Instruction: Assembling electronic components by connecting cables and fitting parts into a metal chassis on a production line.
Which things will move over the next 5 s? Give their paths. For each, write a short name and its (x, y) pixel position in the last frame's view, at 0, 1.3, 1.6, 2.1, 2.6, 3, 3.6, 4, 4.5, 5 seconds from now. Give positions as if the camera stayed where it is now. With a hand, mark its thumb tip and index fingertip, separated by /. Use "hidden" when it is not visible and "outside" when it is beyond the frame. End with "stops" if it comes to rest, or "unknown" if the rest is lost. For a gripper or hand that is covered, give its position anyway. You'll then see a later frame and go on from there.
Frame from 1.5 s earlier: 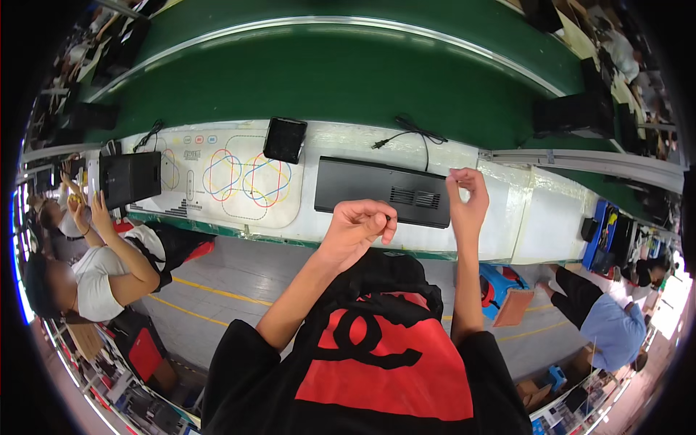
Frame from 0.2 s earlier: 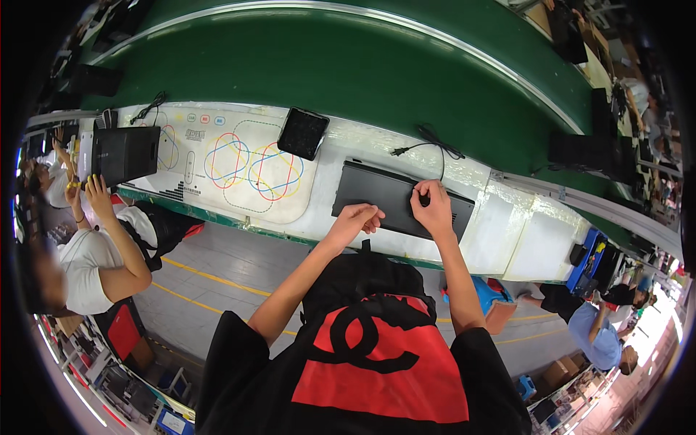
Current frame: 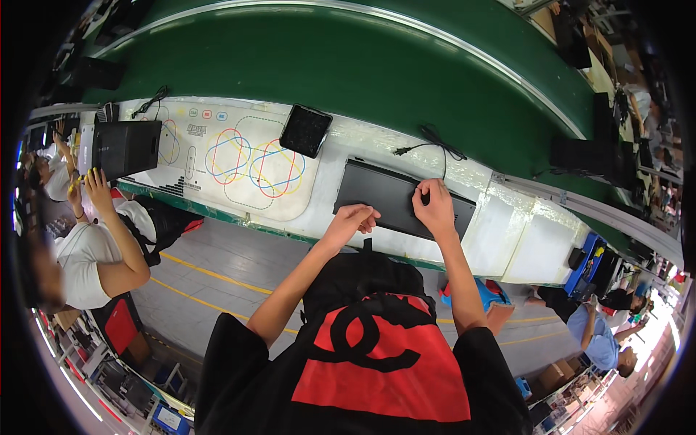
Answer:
black box-shaped appliance with power cord: (402, 199) (402, 199) (403, 202) (418, 195) (479, 90) (507, 80) (540, 98) stops
black box-shaped appliance with power cord: (126, 149) (126, 149) (126, 149) (126, 149) (126, 149) (188, 196) (148, 145) (178, 57) (443, 226) (408, 193)
left hand: (370, 209)/(378, 218) (350, 189)/(340, 169) (345, 191)/(336, 177) (332, 160)/(340, 165) (257, 189)/(265, 166) (181, 216)/(185, 192) (111, 176)/(117, 146) unknown
right hand: (419, 191)/(426, 191) (416, 178)/(421, 172) (454, 185)/(455, 189) (491, 177)/(472, 174) (531, 60)/(520, 59) (540, 83)/(535, 77) (520, 109)/(515, 102) (397, 102)/(357, 129) (484, 251)/(469, 244) (461, 183)/(456, 185)

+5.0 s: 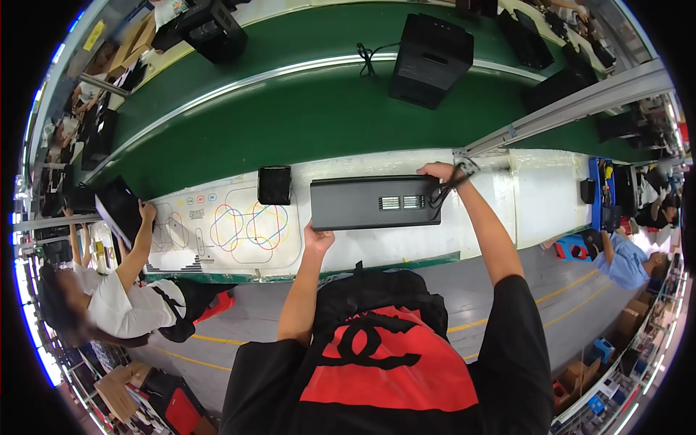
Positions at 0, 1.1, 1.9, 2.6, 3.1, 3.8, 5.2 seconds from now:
black box-shaped appliance with power cord: (375, 202) (357, 187) (330, 186) (330, 184) (356, 193) stops
small black square parts tray: (275, 185) (272, 182) (261, 181) (264, 188) stops
left hand: (315, 219)/(316, 215) (289, 192)/(256, 178) (278, 191)/(254, 172) (276, 190)/(275, 183) (270, 207)/(269, 207) (274, 190)/(263, 181) (273, 205)/(281, 198)
right hand: (418, 172)/(419, 178) (434, 178)/(425, 183) (409, 180)/(401, 183) (405, 185)/(404, 181) (433, 204)/(432, 197) (443, 219)/(445, 215) (339, 236)/(338, 218)

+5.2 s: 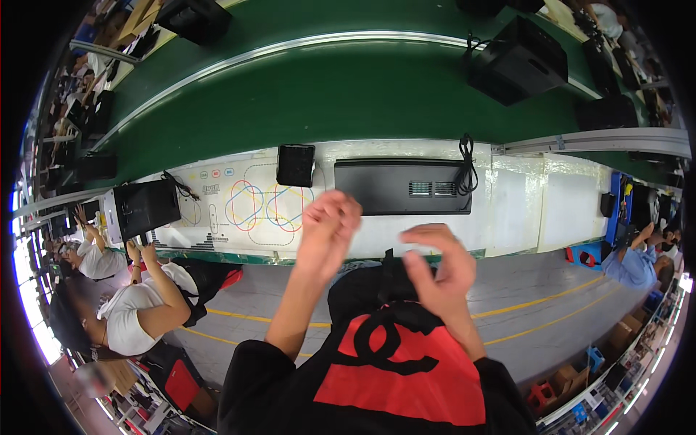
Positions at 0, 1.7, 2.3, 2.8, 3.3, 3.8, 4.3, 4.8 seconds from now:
left hand: (334, 209)/(343, 200) (416, 248)/(419, 248) (413, 237)/(416, 234) (417, 260)/(422, 246) (431, 287)/(435, 256) (434, 262)/(438, 258) (397, 237)/(406, 246) (369, 232)/(380, 239)
right hand: (409, 252)/(415, 236) (467, 214)/(473, 211) (468, 209)/(475, 200) (465, 210)/(473, 206) (440, 286)/(450, 283) (442, 272)/(457, 276) (463, 213)/(464, 213) (458, 220)/(458, 218)

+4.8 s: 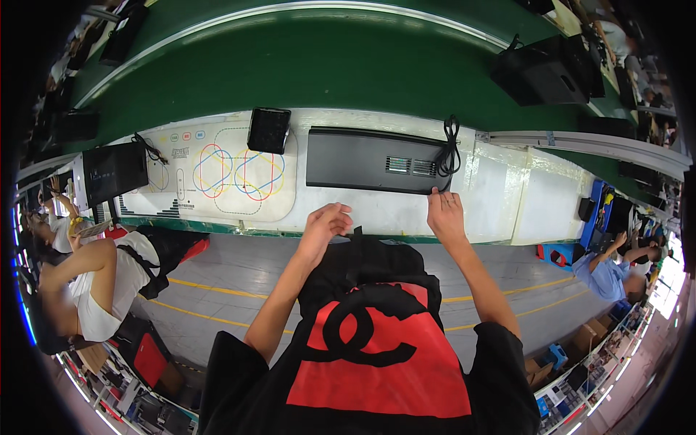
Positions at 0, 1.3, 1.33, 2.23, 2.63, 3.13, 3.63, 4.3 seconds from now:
left hand: (339, 206)/(350, 213) (271, 124)/(270, 120) (271, 124)/(270, 121) (366, 255)/(376, 245) (381, 259)/(387, 252) (373, 260)/(372, 258) (369, 250)/(369, 249) (346, 215)/(352, 220)
right hand: (434, 201)/(434, 199) (433, 204)/(434, 200) (434, 204)/(435, 200) (397, 262)/(403, 268) (396, 260)/(401, 269) (385, 262)/(394, 270) (381, 252)/(390, 260) (388, 186)/(395, 186)

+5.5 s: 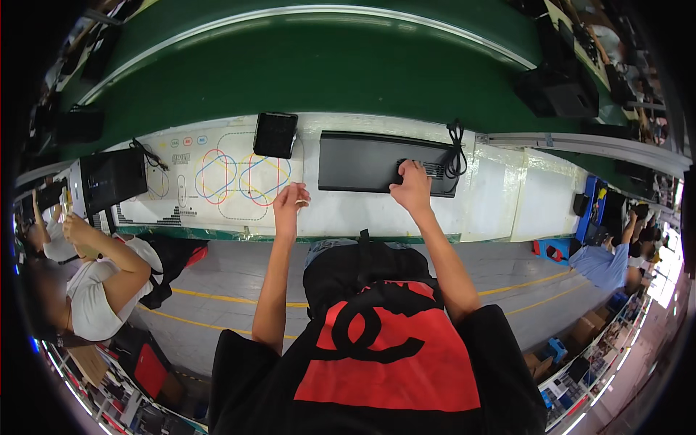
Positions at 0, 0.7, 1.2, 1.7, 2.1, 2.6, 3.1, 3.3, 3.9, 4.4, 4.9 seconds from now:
black box-shaped appliance with power cord: (386, 163) (386, 160) (379, 180) stops
left hand: (294, 185)/(305, 186) (304, 160)/(308, 158) (309, 175)/(304, 172) (282, 137)/(270, 131) (276, 130)/(274, 127) (293, 128)/(294, 123) (412, 244)/(411, 225) (423, 245)/(428, 234) (434, 223)/(435, 224) (399, 201)/(401, 202) (387, 195)/(391, 195)
right hand: (396, 188)/(402, 174) (450, 182)/(440, 175) (445, 174)/(440, 167) (460, 205)/(456, 200) (456, 221)/(455, 215) (473, 219)/(473, 213) (423, 236)/(430, 231) (437, 237)/(445, 241) (448, 221)/(462, 224) (447, 166)/(454, 164) (449, 165)/(454, 157)

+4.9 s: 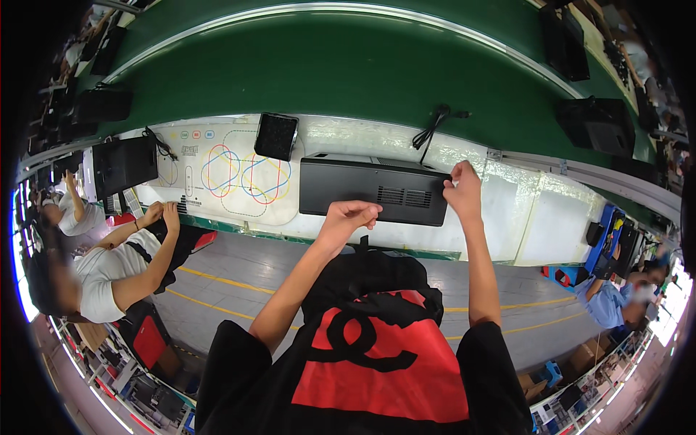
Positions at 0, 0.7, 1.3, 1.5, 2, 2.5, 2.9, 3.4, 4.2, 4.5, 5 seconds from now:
black box-shaped appliance with power cord: (373, 190) (373, 190) (373, 190) (373, 190) (373, 190) (373, 190) (373, 190) (373, 188) (370, 183) (415, 164) (466, 45)
left hand: (375, 212)/(380, 211) (356, 243)/(360, 236) (348, 252)/(349, 247) (351, 254)/(353, 250) (341, 193)/(352, 210) (328, 205)/(338, 215) (309, 210)/(320, 216) (311, 184)/(302, 171) (291, 174)/(300, 171) (326, 137)/(337, 142) (250, 242)/(260, 233)
right hand: (450, 182)/(456, 175) (407, 213)/(412, 204) (360, 255)/(360, 254) (358, 255)/(361, 256) (382, 182)/(392, 178) (385, 174)/(383, 165) (390, 167)/(390, 157) (384, 171)/(382, 162) (454, 152)/(434, 157) (456, 146)/(448, 144) (504, 36)/(498, 32)

